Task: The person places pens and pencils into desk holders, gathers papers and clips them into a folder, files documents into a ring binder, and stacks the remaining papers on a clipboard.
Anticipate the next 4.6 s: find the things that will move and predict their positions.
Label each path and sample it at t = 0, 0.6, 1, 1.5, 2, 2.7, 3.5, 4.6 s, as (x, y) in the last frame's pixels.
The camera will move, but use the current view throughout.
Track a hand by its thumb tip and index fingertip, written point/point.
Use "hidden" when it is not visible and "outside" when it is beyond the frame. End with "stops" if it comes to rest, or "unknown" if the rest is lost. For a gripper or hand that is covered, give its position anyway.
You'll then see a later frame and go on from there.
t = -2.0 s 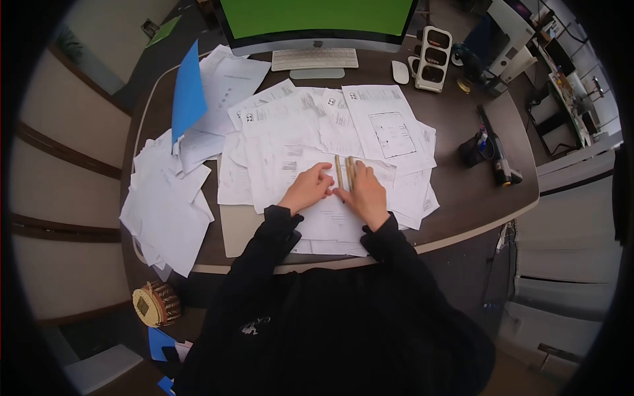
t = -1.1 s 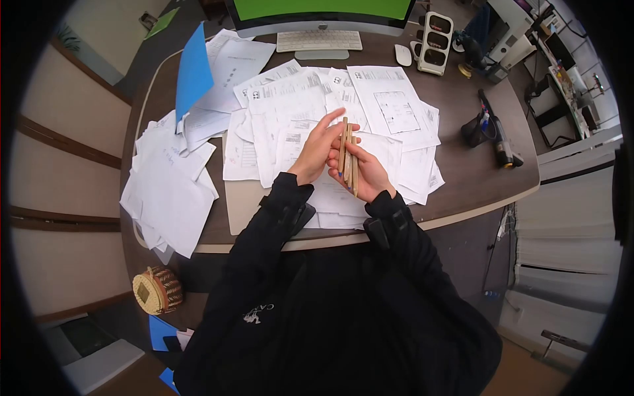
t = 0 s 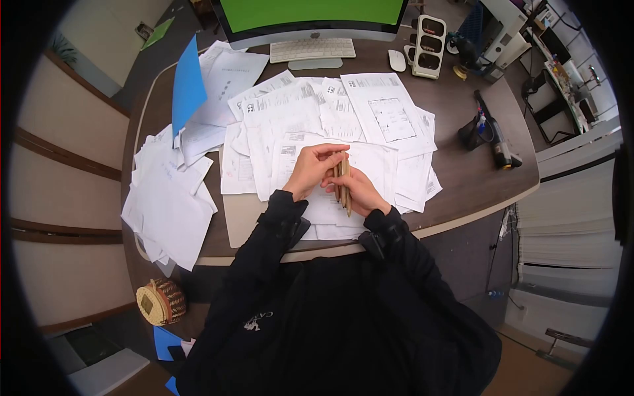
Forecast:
bundle of wooden pencils: (343, 184) (345, 189) (346, 197) (342, 188) (324, 172) (330, 162) (328, 167) (330, 171)
left hand: (340, 157)/(346, 150) (341, 164)/(349, 153) (341, 176)/(344, 164) (336, 165)/(332, 165) (318, 139)/(318, 145) (311, 136)/(311, 144) (316, 138)/(316, 142) (324, 149)/(321, 151)
right hand: (334, 177)/(325, 174) (337, 171)/(329, 180) (335, 186)/(333, 191) (333, 185)/(330, 191) (316, 194)/(313, 190) (331, 178)/(325, 174) (325, 185)/(326, 168) (328, 189)/(328, 175)

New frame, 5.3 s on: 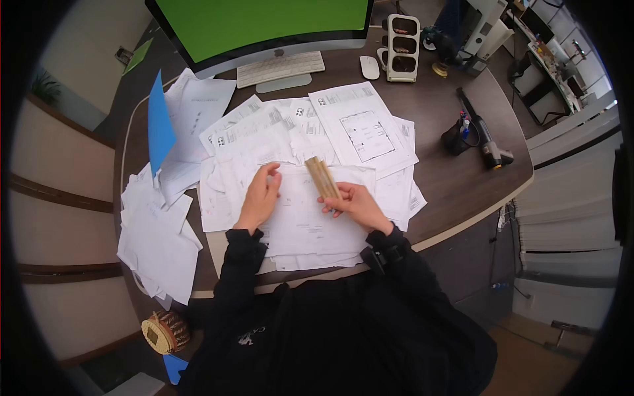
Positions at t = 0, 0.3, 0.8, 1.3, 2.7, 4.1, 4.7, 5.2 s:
bundle of wooden pencils: (323, 180) (398, 115) (401, 71) (401, 68) (401, 68) hidden hidden hidden
left hand: (279, 179)/(279, 170) (246, 215)/(248, 207) (242, 241)/(243, 239) (244, 240)/(244, 237) stops
right hand: (328, 200)/(324, 191) (396, 129)/(393, 126) (399, 77)/(397, 78) (410, 66)/(410, 74) (393, 101)/(391, 98) (386, 184)/(384, 182) (383, 184)/(383, 181) (385, 190)/(384, 186)

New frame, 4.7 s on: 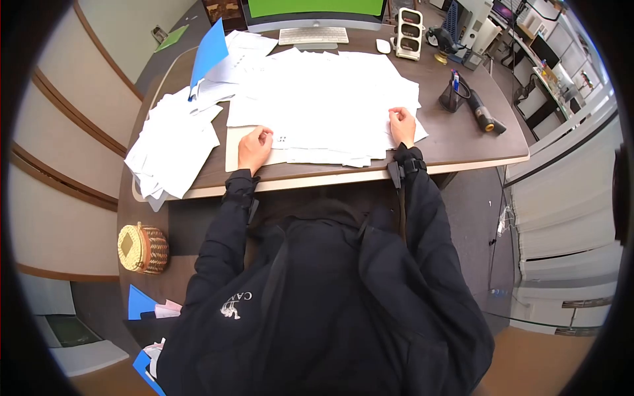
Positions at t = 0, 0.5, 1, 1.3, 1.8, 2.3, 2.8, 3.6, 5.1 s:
left hand: (269, 136)/(269, 134) (268, 135)/(268, 134) (268, 135)/(268, 133) (268, 135)/(268, 133) (267, 139)/(268, 136) (269, 136)/(270, 134) (269, 136)/(269, 135) (260, 140)/(260, 139) (250, 241)/(254, 241)

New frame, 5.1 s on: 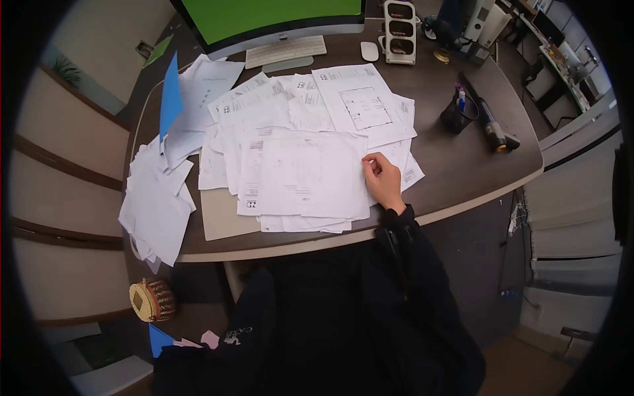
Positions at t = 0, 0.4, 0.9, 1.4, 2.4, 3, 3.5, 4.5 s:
left hand: (239, 306)/(243, 303) (241, 316)/(246, 311) (242, 257)/(248, 254) (240, 175)/(245, 172) (229, 175)/(234, 170) stops
right hand: (366, 164)/(367, 161) (365, 164)/(365, 162) (365, 162)/(366, 160) (367, 161)/(366, 161) (366, 161)/(367, 160) (367, 161)/(367, 159) (370, 159)/(369, 158) (328, 155)/(336, 132)

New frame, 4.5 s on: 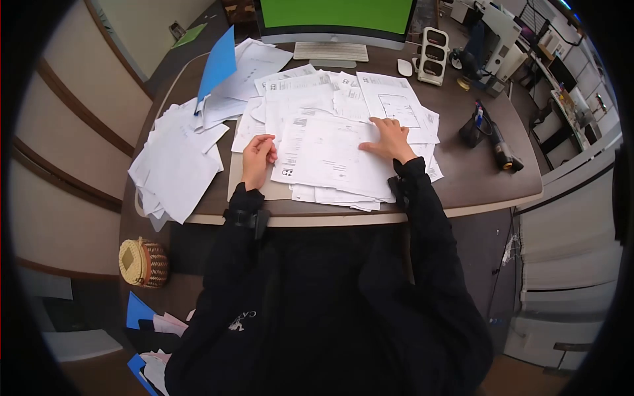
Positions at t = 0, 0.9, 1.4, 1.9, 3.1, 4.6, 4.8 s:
white printed sheet with faint drawing: (340, 155) (341, 112) (325, 147) (331, 127) (279, 144) (319, 161) (318, 162)
white printed sheet with technical diagram: hidden hidden (333, 83) (369, 80) (353, 112) hidden hidden
left hand: (270, 140)/(274, 137) (266, 138)/(274, 135) (283, 143)/(281, 134) (278, 142)/(279, 139) (254, 139)/(261, 135) (285, 146)/(284, 142) (284, 143)/(286, 140)
right hand: (364, 143)/(374, 124) (384, 128)/(377, 130) (366, 138)/(370, 134) (376, 133)/(374, 128) (389, 127)/(380, 119) (363, 158)/(354, 142) (364, 160)/(354, 145)

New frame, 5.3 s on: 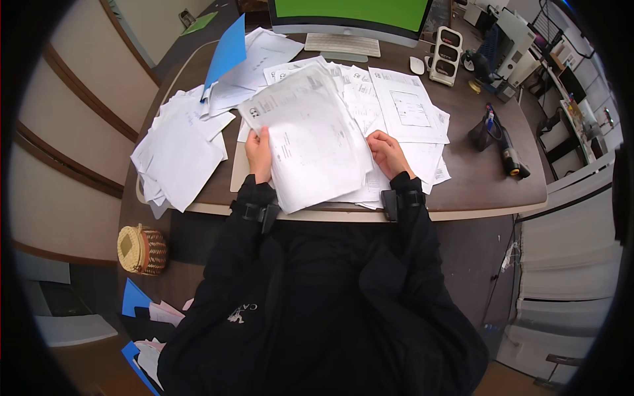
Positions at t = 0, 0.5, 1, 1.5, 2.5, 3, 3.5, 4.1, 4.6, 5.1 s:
white printed sheet with faint drawing: (307, 139) (317, 147) (309, 139) (304, 137) (301, 135) (301, 136) (308, 141) (303, 139) stops
white sheet with bold floor plan: (406, 105) (406, 105) (406, 105) (406, 105) (406, 86) (350, 112) (358, 131) (362, 154) hidden hidden
left hand: (268, 127)/(273, 126) (283, 132)/(278, 124) (278, 130)/(275, 124) (268, 127)/(270, 124) stops
right hand: (370, 144)/(368, 142) (363, 150)/(361, 146) (371, 140)/(364, 145) (394, 126)/(391, 127) (432, 112)/(440, 107) (378, 145)/(378, 140) (358, 161)/(358, 153) (375, 150)/(368, 155) (368, 154)/(364, 158) (367, 155)/(363, 159)

